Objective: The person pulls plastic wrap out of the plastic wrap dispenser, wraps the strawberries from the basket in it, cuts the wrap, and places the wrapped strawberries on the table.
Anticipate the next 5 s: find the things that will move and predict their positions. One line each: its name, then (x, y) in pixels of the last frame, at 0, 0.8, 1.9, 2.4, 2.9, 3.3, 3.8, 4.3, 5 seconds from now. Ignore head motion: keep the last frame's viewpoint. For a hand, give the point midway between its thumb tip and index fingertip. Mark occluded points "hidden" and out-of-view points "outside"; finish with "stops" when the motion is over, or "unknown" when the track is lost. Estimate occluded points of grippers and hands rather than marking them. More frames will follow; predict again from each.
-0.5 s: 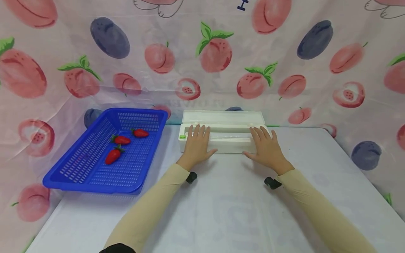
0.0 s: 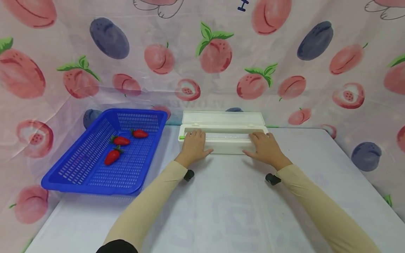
left hand: (209, 143) (209, 139) (203, 134) (202, 134) (201, 130) (200, 132) (194, 132) (193, 127) (190, 121)
right hand: (247, 143) (248, 135) (254, 136) (255, 134) (258, 132) (260, 130) (261, 132) (265, 132) (269, 124)

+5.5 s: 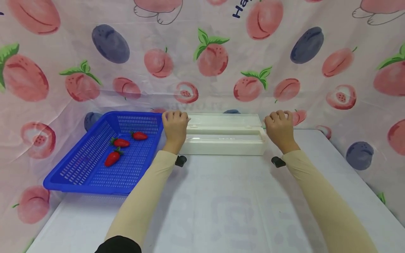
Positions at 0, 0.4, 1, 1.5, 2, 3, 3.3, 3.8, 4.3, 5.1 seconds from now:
clear plastic wrap sheet: (225, 127) (226, 125) (226, 123) (227, 122) (229, 125) (225, 166) stops
left hand: (188, 116) (188, 111) (187, 105) (186, 104) (185, 110) (183, 186) (183, 189) (188, 184) (191, 186) (133, 131)
right hand: (269, 117) (271, 112) (274, 106) (279, 104) (284, 109) (275, 186) (269, 187) (262, 185) (255, 184) (265, 129)

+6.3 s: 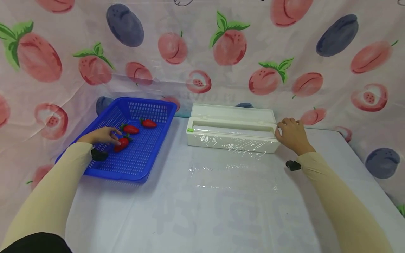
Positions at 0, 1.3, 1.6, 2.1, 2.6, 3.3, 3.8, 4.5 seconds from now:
red strawberry: (121, 144) (124, 138) (121, 130) (121, 117) (144, 108) (191, 115) (219, 131) (235, 163)
left hand: (123, 140) (127, 136) (124, 127) (124, 114) (146, 105) (192, 114) (220, 131) (237, 162)
right hand: (279, 127) (279, 127) (279, 127) (279, 127) (280, 127) (273, 121) (262, 131) (240, 161)

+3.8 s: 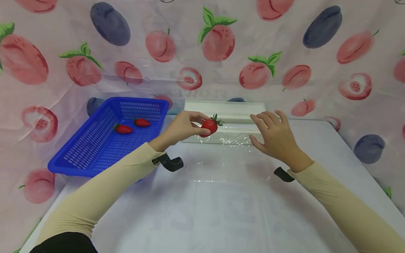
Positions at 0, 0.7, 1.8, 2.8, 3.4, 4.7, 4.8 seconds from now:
red strawberry: (209, 127) (227, 157) (227, 158) (227, 167) (228, 168) stops
left hand: (211, 127) (229, 157) (223, 158) (224, 166) (225, 168) stops
right hand: (252, 125) (231, 156) (231, 159) (231, 168) (232, 169) stops

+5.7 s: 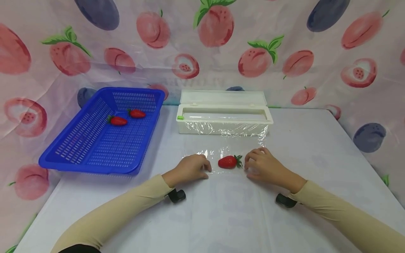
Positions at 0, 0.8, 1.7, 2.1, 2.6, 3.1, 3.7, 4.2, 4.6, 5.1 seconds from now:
red strawberry: (228, 162) (228, 162) (227, 155) (226, 152) (223, 148) (224, 148) (225, 151) stops
clear plastic wrap sheet: (225, 148) (225, 149) (224, 143) (224, 140) (224, 138) stops
left hand: (210, 175) (210, 167) (208, 153) (208, 148) (206, 143) (222, 146) (223, 147) (223, 149) (225, 149) (217, 141)
right hand: (247, 172) (247, 168) (247, 153) (245, 151) (244, 146) (230, 146) (230, 151) stops

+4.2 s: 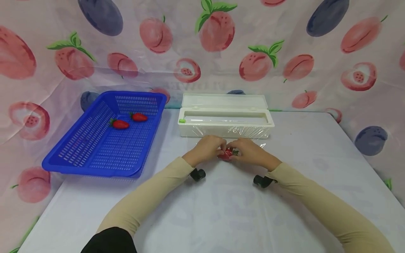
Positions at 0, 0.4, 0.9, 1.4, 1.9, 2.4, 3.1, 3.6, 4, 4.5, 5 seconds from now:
red strawberry: (226, 155) (226, 154) (226, 155) (228, 154) (228, 153) (226, 151) (226, 149) (227, 150) (227, 151) (227, 151) (227, 144)
left hand: (225, 152) (226, 152) (218, 144) (224, 153) (225, 151) (224, 149) (222, 150) (223, 150) (224, 149) (224, 149) (225, 145)
right hand: (228, 154) (229, 154) (229, 154) (231, 152) (237, 146) (229, 151) (229, 149) (229, 151) (231, 153) (230, 152) (231, 145)

